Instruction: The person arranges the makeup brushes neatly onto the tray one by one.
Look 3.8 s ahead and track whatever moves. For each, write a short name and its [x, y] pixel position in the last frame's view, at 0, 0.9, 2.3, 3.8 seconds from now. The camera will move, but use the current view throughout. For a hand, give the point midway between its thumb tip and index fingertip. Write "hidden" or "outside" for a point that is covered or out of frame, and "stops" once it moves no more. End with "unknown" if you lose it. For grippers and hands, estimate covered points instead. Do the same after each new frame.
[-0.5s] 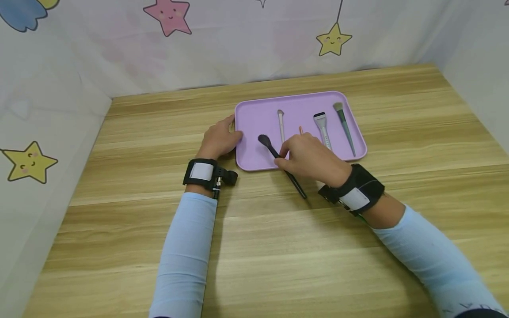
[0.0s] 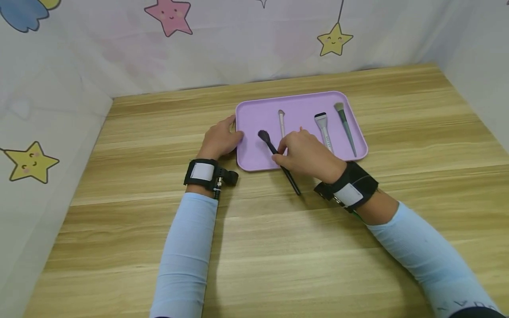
black makeup brush: [280, 162] [276, 157] [268, 147] [261, 141]
right hand: [272, 158] [269, 153] [261, 145] [255, 146]

